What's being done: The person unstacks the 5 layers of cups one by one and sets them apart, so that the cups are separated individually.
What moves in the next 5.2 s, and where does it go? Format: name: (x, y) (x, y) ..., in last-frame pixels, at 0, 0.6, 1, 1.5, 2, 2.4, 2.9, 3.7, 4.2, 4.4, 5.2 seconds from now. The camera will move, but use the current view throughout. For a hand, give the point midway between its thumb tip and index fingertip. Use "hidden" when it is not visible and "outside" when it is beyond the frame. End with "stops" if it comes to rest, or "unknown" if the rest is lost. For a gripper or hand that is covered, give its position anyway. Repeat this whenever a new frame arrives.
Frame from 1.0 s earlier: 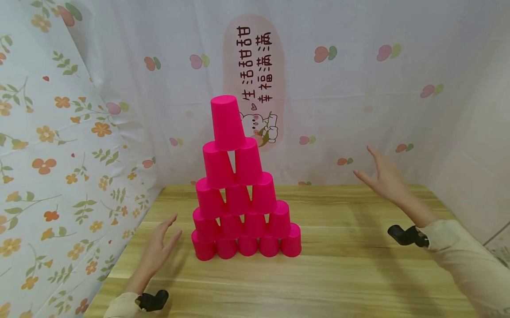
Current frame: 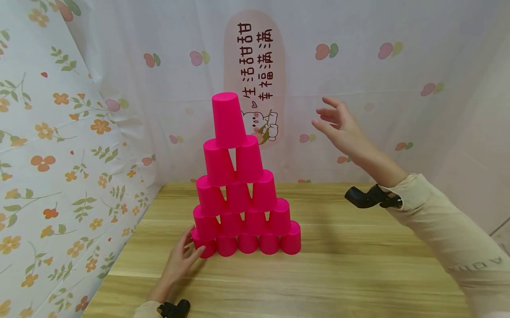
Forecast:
pink plastic cup: (229, 120) (229, 120) (229, 120) (228, 120) (234, 112) (284, 91) (349, 130) (337, 189) (332, 199) stops
right hand: (321, 109) (265, 98) (236, 100) (229, 112) (235, 105) (287, 86) (354, 124) (343, 187) (337, 197) (337, 196) (347, 185)

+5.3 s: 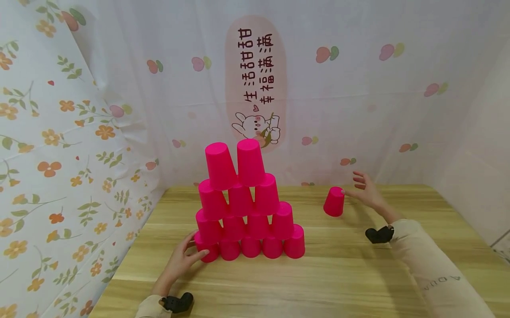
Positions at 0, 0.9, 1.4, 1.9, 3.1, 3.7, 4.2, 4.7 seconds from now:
pink plastic cup: (250, 163) (250, 163) (250, 163) (250, 162) (260, 151) (319, 133) (359, 150) (367, 177)
right hand: (353, 181) (322, 123) (270, 134) (253, 152) (263, 148) (324, 129) (366, 147) (375, 173)

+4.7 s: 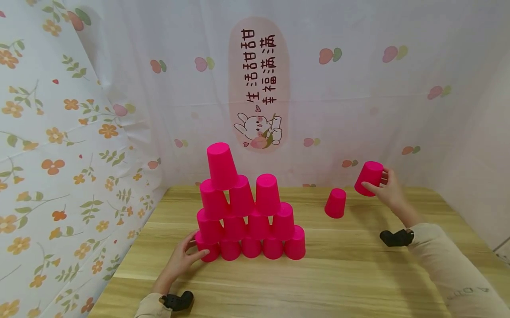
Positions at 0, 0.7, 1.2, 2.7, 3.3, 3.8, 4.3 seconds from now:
pink plastic cup: (369, 178) (357, 205) stops
right hand: (377, 175) (365, 204) (364, 204) (332, 156) (269, 138) (228, 145) (220, 159)

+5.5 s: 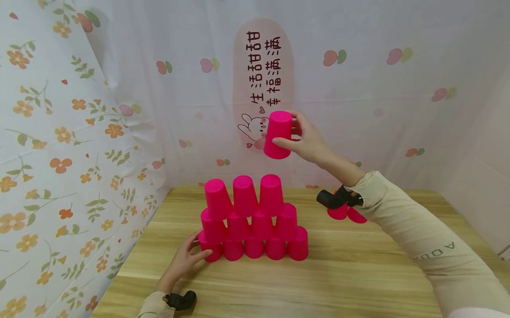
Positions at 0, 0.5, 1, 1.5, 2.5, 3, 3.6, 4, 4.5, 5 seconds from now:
pink plastic cup: (278, 134) (345, 146) (387, 171) (392, 201) (383, 210) stops
right hand: (281, 128) (350, 140) (394, 165) (399, 197) (388, 207) (385, 205) (384, 156) (333, 157) (285, 173) (272, 188)

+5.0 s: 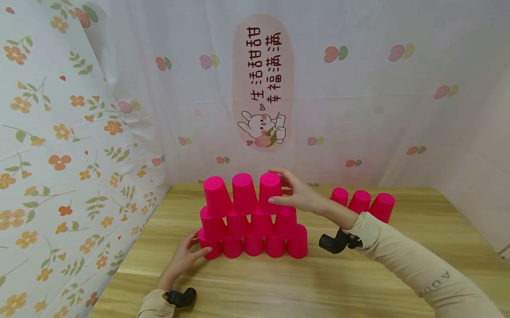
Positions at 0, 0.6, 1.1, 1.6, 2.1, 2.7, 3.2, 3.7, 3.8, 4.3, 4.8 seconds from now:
pink plastic cup: (271, 193) (272, 192) (305, 175) (376, 170) (417, 184) (411, 212) (408, 214) (408, 211) stops
right hand: (272, 186) (274, 187) (310, 170) (383, 165) (426, 179) (419, 208) (417, 212) unknown

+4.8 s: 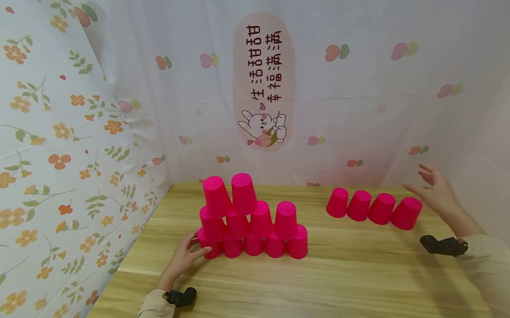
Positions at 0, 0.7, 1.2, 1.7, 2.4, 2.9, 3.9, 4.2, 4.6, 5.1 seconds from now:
pink plastic cup: (244, 193) (244, 193) (244, 193) (244, 193) (262, 173) (333, 165) (420, 228) (420, 237) (421, 234) (419, 233)
right hand: (416, 172) (315, 163) (255, 178) (245, 186) (266, 165) (342, 157) (431, 223) (432, 233) (432, 231) (431, 228)

